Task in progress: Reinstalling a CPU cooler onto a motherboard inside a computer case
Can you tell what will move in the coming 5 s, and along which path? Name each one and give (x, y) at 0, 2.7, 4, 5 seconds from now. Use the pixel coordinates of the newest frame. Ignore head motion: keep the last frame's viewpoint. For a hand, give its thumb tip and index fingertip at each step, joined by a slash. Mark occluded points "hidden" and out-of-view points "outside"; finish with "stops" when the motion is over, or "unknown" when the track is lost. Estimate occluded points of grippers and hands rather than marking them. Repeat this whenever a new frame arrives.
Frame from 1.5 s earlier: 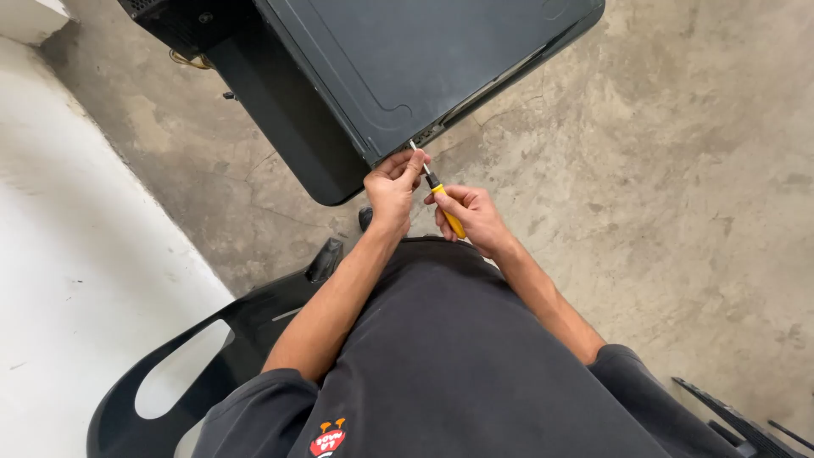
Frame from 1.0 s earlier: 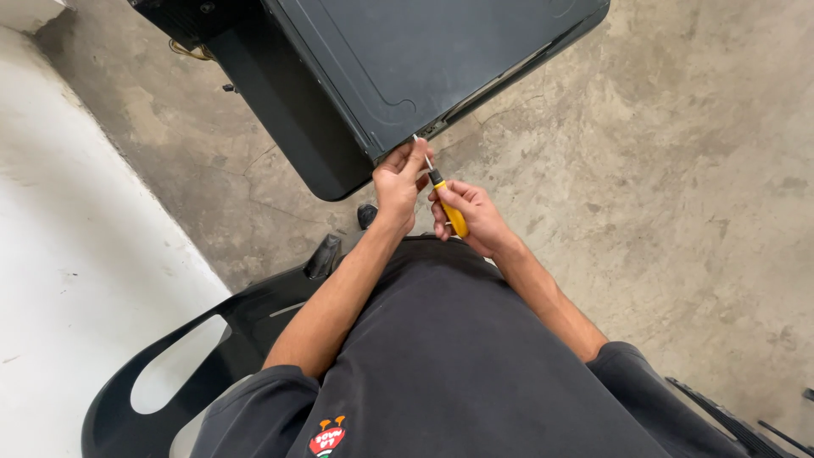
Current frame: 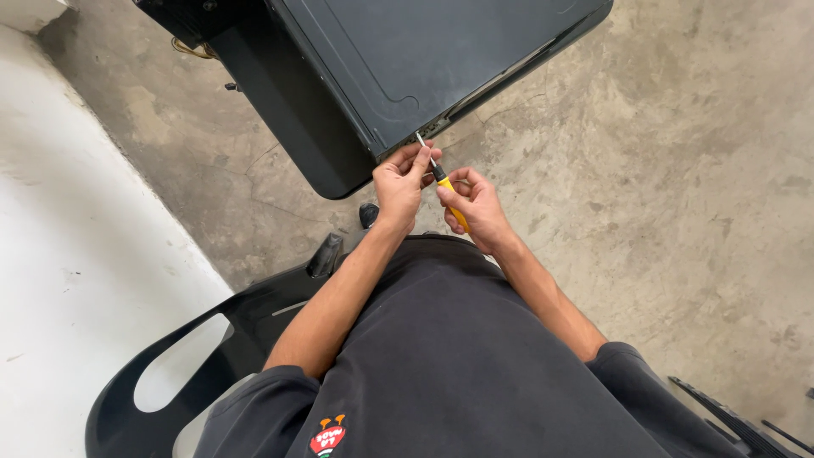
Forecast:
black computer case: (432, 51) (432, 51) (403, 21) (422, 20)
yellow screwdriver with black collar: (446, 188) (458, 203) (288, 91) (294, 57)
right hand: (440, 190)/(443, 181) (453, 181)/(453, 211) (596, 12)/outside outside

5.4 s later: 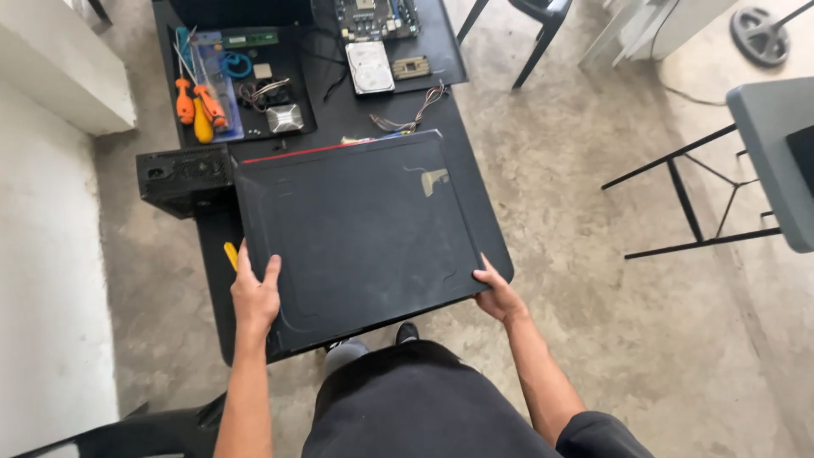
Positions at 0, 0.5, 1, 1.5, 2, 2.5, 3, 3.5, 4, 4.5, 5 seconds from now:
black computer case: (362, 239) (362, 240) (368, 229) (415, 208) (432, 191) (393, 234) (380, 247) (420, 228) (466, 197) stops
yellow screwdriver with black collar: (233, 258) (233, 258) (233, 258) (233, 258) (233, 258) (233, 258) (233, 258) (233, 258) (233, 258) (220, 255) (253, 246)
left hand: (272, 256)/(247, 238) (272, 254)/(253, 239) (270, 249)/(255, 235) (302, 245)/(297, 242) (348, 252)/(345, 247) (332, 248)/(349, 246) (257, 279)/(269, 270) (321, 256)/(318, 253) (388, 216)/(367, 210) (263, 266)/(237, 253) (270, 262)/(258, 244)
right hand: (476, 273)/(473, 247) (475, 267)/(467, 267) (492, 244)/(484, 246) (550, 240)/(535, 232) (513, 245)/(499, 222) (376, 309)/(365, 270) (293, 358)/(301, 317) (341, 328)/(342, 296) (392, 278)/(392, 251) (384, 279)/(400, 254) (374, 259)/(391, 240)

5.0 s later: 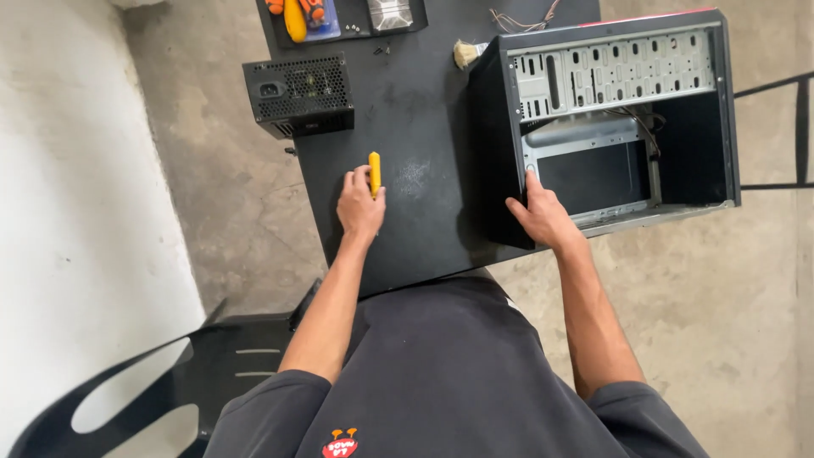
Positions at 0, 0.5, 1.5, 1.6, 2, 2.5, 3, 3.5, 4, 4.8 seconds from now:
yellow screwdriver with black collar: (375, 178) (424, 146) (469, 121) stops
silver CPU heatsink: (389, 13) (389, 13) (389, 13) (389, 13) (385, 13) (398, 108) (412, 210) stops
small black cooling fan with wires: outside outside outside outside outside outside outside outside outside (388, 178)
metal heatsink retention clip: hidden hidden hidden outside outside outside outside outside outside (373, 176)
left hand: (382, 192)/(370, 171) (429, 156)/(419, 132) (367, 190)/(346, 175) (367, 191)/(346, 176) (368, 193)/(348, 176) (367, 186)/(347, 168) (368, 185)/(348, 168) (369, 189)/(349, 173) (369, 188)/(350, 174) (380, 218)/(342, 168)
right hand: (506, 202)/(522, 180) (505, 193)/(525, 166) (391, 74)/(390, 59) (391, 54)/(394, 31) (368, 25)/outside (380, 113)/(413, 64) (381, 149)/(414, 107) (381, 2)/outside (390, 5)/outside (392, 199)/(385, 169)

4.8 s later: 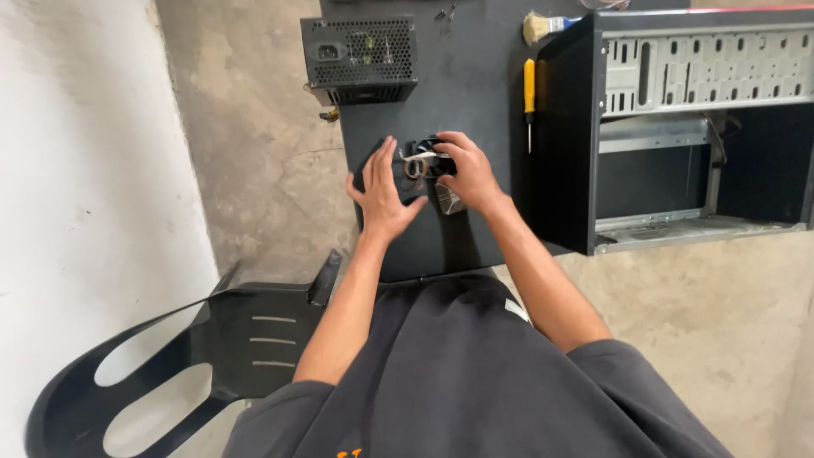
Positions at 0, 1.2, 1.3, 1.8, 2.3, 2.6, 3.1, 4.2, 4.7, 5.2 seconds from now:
silver CPU heatsink: (452, 196) (449, 194) (449, 197) (435, 213) (436, 212) (434, 213) (434, 213) (426, 220) stops
small black cooling fan with wires: (436, 158) (400, 150) (400, 150) (400, 150) (400, 150) (400, 150) (400, 150) (399, 148) (421, 169) (439, 213)
metal heatsink retention clip: (426, 155) (448, 204) (448, 205) (435, 218) (432, 216) (432, 216) (434, 218) (416, 238) stops
left hand: (426, 201)/(393, 143) (445, 201)/(429, 188) (439, 201)/(428, 195) (424, 217)/(411, 210) (427, 217)/(413, 210) (426, 214)/(412, 205) (419, 214)/(413, 205) (400, 197)/(373, 182) (387, 188)/(384, 180) (417, 250)/(412, 242)
right hand: (439, 181)/(436, 148) (468, 196)/(476, 189) (465, 198)/(472, 189) (453, 211)/(457, 204) (453, 210)/(456, 200) (451, 215)/(456, 204) (451, 212)/(455, 204) (420, 180)/(407, 129) (425, 197)/(420, 149) (447, 237)/(439, 196)

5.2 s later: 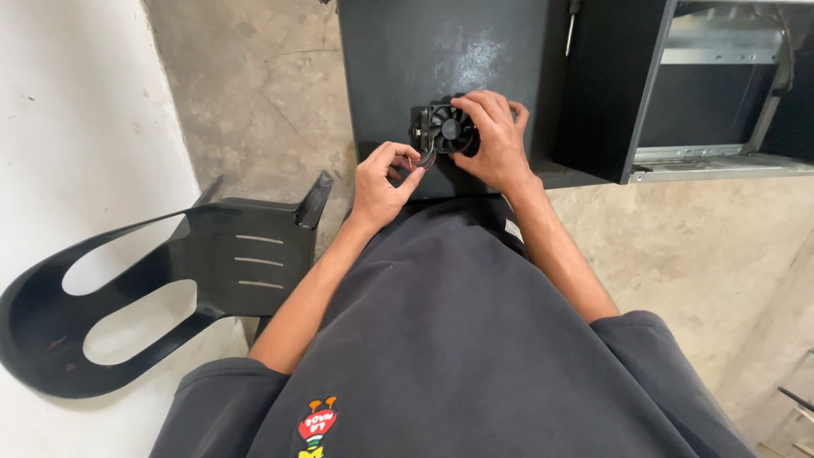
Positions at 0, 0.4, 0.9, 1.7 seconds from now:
silver CPU heatsink: (432, 132) (432, 132) (445, 136) (459, 128)
small black cooling fan with wires: (452, 129) (453, 135) (506, 125) (487, 93)
metal heatsink retention clip: (417, 132) (417, 132) (436, 153) (426, 167)
left hand: (423, 169)/(418, 159) (390, 149)/(403, 137) (435, 159)/(426, 80) (454, 156)/(425, 74)
right hand: (458, 157)/(454, 105) (456, 164)/(455, 110) (495, 159)/(511, 96) (481, 137)/(487, 66)

